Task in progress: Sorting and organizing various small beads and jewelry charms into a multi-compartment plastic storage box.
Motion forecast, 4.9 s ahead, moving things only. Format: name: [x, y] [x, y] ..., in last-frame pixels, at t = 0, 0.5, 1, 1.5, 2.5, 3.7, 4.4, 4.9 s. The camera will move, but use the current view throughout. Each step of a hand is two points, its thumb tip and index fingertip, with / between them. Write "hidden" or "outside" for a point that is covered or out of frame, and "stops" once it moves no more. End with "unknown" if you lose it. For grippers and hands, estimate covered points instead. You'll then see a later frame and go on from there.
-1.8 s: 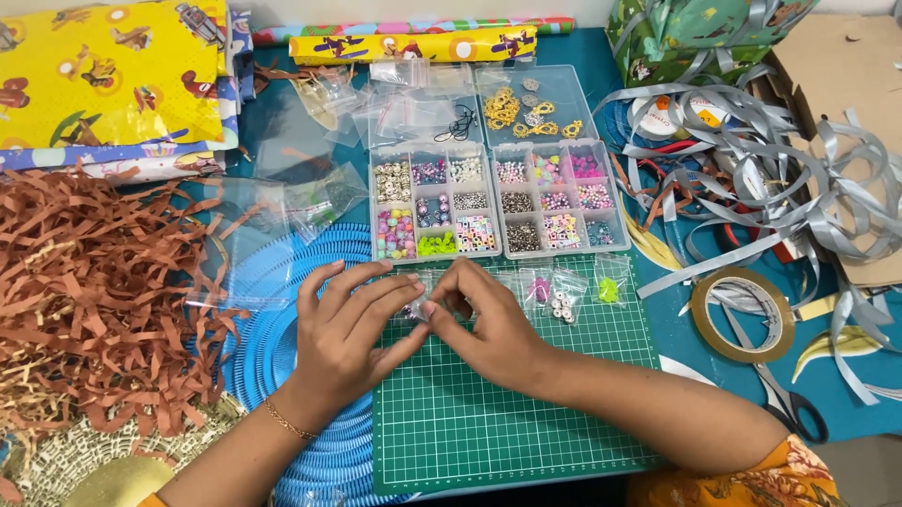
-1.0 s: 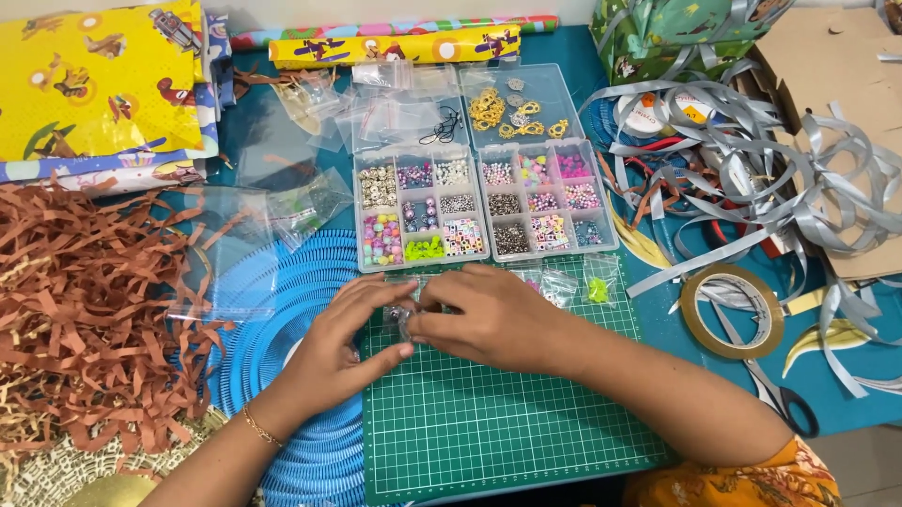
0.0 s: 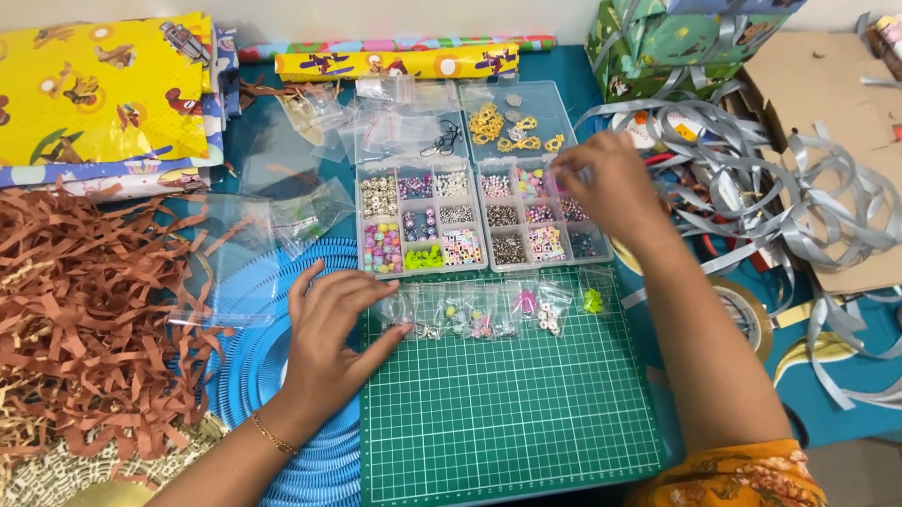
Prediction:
yellow-green round bead: hidden hidden hidden hidden hidden [509, 191] [397, 314] [385, 316]
right hand: [561, 173]/[557, 163] [547, 178]/[551, 171] [538, 180]/[540, 173] [422, 296]/[417, 284] [534, 180]/[537, 175] [519, 195]/[508, 193] [416, 309]/[417, 297] [553, 181]/[547, 172]

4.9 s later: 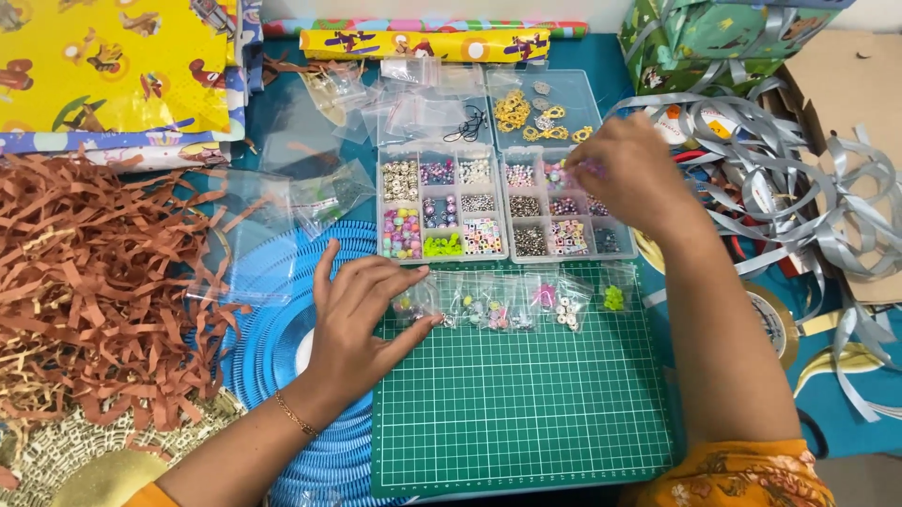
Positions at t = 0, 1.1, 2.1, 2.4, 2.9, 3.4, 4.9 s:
left hand: [438, 317]/[427, 273] [434, 314]/[422, 269] [438, 315]/[421, 270] [437, 314]/[426, 269] [434, 312]/[425, 268] [434, 313]/[422, 271] [427, 319]/[415, 288]
right hand: [578, 175]/[573, 166] [434, 297]/[437, 282] [573, 180]/[558, 168] [580, 192]/[571, 184] [573, 195]/[572, 187] [446, 299]/[428, 288] [448, 298]/[453, 299]

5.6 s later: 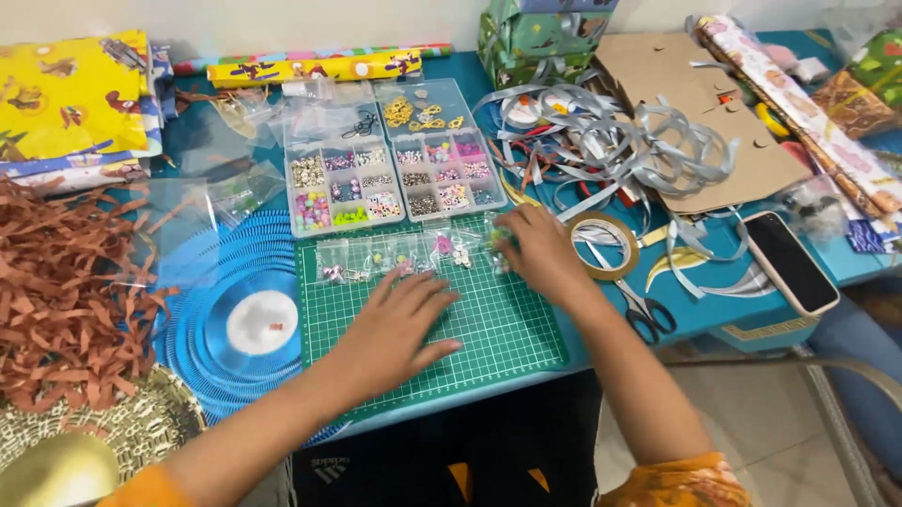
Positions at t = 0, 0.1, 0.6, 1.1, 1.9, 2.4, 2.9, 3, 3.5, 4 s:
small empty clear zip bag: [352, 92] [352, 92] [352, 92] [352, 92] [352, 92] [352, 92] [352, 92] [340, 96] [348, 92] [462, 252]
left hand: [457, 345]/[454, 296] [486, 327]/[471, 274] [506, 301]/[483, 249] [504, 302]/[480, 257] [508, 330]/[506, 269] [503, 376]/[523, 336] [483, 329]/[509, 312] [482, 313]/[505, 307] [486, 313]/[506, 299] [463, 276]/[456, 253]
right hand: [503, 248]/[501, 231] [509, 248]/[504, 226] [503, 288]/[499, 260] [506, 284]/[504, 259] [504, 289]/[502, 261] [541, 259]/[540, 209] [389, 105]/[377, 102] [367, 103]/[358, 95] [368, 98]/[359, 101] [474, 254]/[473, 248]

